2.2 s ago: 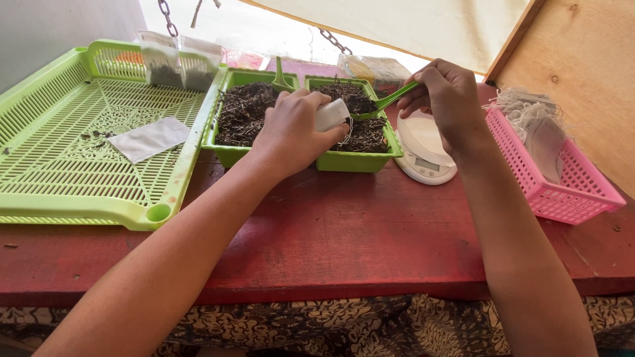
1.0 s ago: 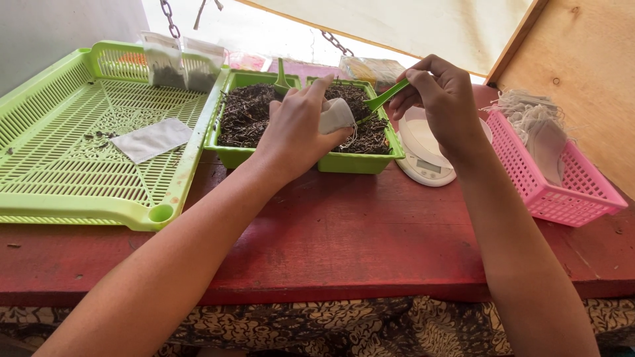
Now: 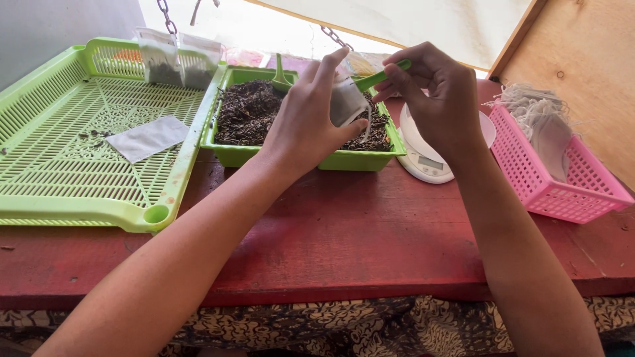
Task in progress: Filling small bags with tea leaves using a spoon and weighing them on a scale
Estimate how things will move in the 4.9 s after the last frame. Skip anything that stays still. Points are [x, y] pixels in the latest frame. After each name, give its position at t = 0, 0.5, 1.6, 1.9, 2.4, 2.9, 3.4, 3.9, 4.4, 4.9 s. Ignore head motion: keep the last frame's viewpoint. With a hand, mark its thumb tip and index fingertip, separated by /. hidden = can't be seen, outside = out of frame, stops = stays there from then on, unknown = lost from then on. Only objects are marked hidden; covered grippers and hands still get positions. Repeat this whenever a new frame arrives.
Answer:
white drawstring tea bag: [346, 103] [337, 104] [328, 102] [337, 94] [358, 84] [352, 88] [343, 93] [352, 72] [360, 65] [371, 55]
green plastic spoon: [367, 82] [363, 69] [371, 112] [369, 122] stops
left hand: [366, 123]/[346, 49] [338, 88]/[329, 71] [341, 78]/[332, 80] [344, 78]/[345, 67] [358, 93]/[346, 81] [351, 85]/[349, 77] [352, 84]/[350, 67] [354, 84]/[354, 82] [357, 90]/[349, 81] [365, 95]/[355, 76]
right hand: [385, 70]/[387, 68] [394, 63]/[396, 58] [389, 96]/[394, 100] [375, 88]/[371, 69] [378, 75]/[378, 69] [361, 92]/[368, 91] [361, 92]/[363, 88] [364, 84]/[367, 84] [355, 93]/[358, 83] [362, 101]/[368, 79]

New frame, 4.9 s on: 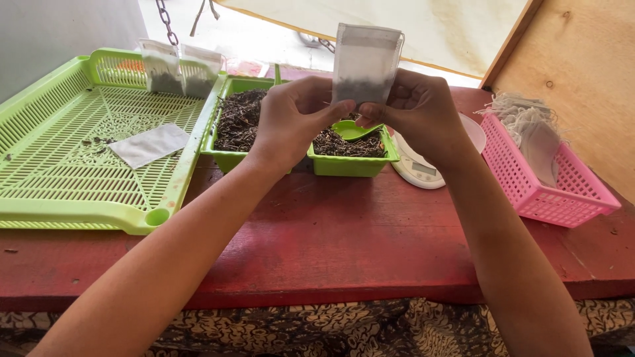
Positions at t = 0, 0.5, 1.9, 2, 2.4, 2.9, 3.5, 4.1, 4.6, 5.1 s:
white drawstring tea bag: [364, 67] [366, 68] [366, 73] [367, 74] [364, 75] [360, 76] [353, 82] [353, 81] [344, 96] [352, 91]
left hand: [358, 105]/[349, 87] [352, 103]/[348, 83] [343, 106]/[341, 108] [343, 106]/[341, 108] [343, 109]/[338, 111] [350, 105]/[345, 87] [349, 102]/[342, 95] [351, 99]/[342, 103] [350, 102]/[342, 85] [349, 93]/[345, 86]
right hand: [356, 110]/[362, 90] [356, 113]/[362, 97] [356, 113]/[359, 89] [356, 114]/[359, 89] [355, 116]/[357, 88] [349, 115]/[354, 91] [346, 115]/[350, 93] [363, 98]/[363, 97] [345, 106]/[355, 108] [351, 96]/[359, 101]

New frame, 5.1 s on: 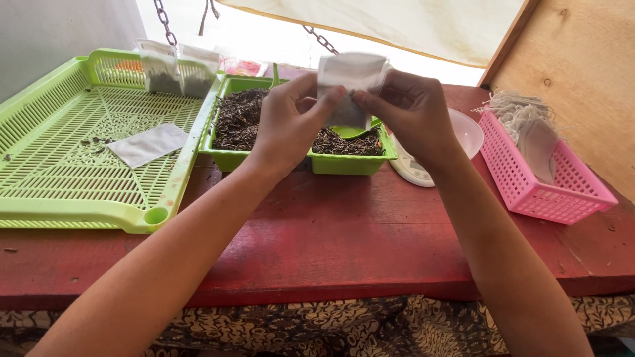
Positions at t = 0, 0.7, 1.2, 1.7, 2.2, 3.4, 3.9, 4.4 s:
white drawstring tea bag: [349, 89] [355, 88] [350, 88] [348, 89] [355, 78] [355, 73] [359, 57] [363, 61]
left hand: [346, 91]/[342, 85] [341, 95]/[333, 104] [346, 97]/[341, 105] [343, 96]/[337, 98] [340, 101]/[337, 95] [344, 98]/[336, 87] [342, 92]/[333, 98] [348, 93]/[338, 98]
right hand: [348, 94]/[356, 99] [358, 97]/[352, 79] [356, 96]/[351, 83] [349, 106]/[350, 96] [355, 98]/[353, 82] [346, 106]/[349, 99] [364, 81]/[361, 90] [361, 82]/[367, 96]

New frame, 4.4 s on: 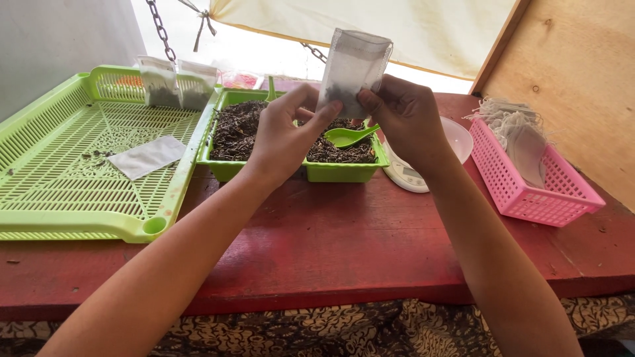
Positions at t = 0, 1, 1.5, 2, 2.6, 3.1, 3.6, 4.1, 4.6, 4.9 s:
white drawstring tea bag: [353, 73] [346, 87] [338, 101] [338, 109] [340, 103] [336, 114] [337, 111] [338, 107] [337, 117] [338, 117]
left hand: [339, 104]/[330, 109] [339, 107]/[332, 109] [331, 104]/[328, 104] [336, 112]/[328, 108] [332, 109]/[328, 106] [327, 102]/[323, 101] [332, 112]/[326, 104] [332, 106]/[329, 100] stops
right hand: [352, 93]/[358, 106] [348, 105]/[342, 106] [337, 112]/[336, 100] [337, 114]/[333, 111] [334, 113]/[332, 102] [340, 118]/[335, 108] [338, 109]/[338, 107] [343, 95]/[347, 105] [334, 119]/[340, 114] [340, 116]/[344, 115]

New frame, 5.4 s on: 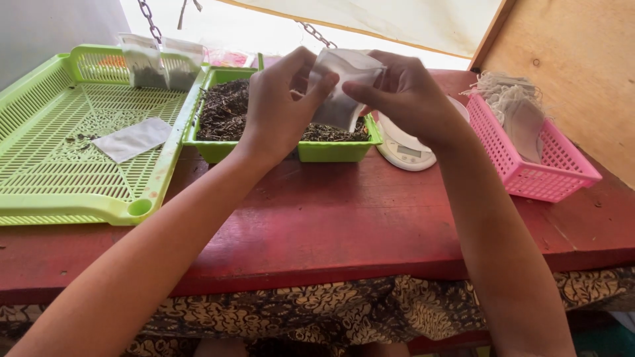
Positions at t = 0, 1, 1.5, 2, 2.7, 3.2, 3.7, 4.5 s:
white drawstring tea bag: [342, 88] [432, 108] [426, 115] stops
left hand: [340, 77]/[326, 81] [420, 88]/[424, 90] [418, 100]/[422, 77] [400, 95]/[416, 79] [415, 78]/[419, 62] [409, 76]/[408, 82] [419, 86]/[408, 93] [408, 90]/[403, 89]
right hand: [346, 88]/[339, 77] [444, 93]/[452, 117] [434, 99]/[442, 132] [430, 104]/[438, 131] [449, 89]/[449, 101] [465, 85]/[456, 95] [471, 77]/[445, 93] [467, 95]/[466, 94]

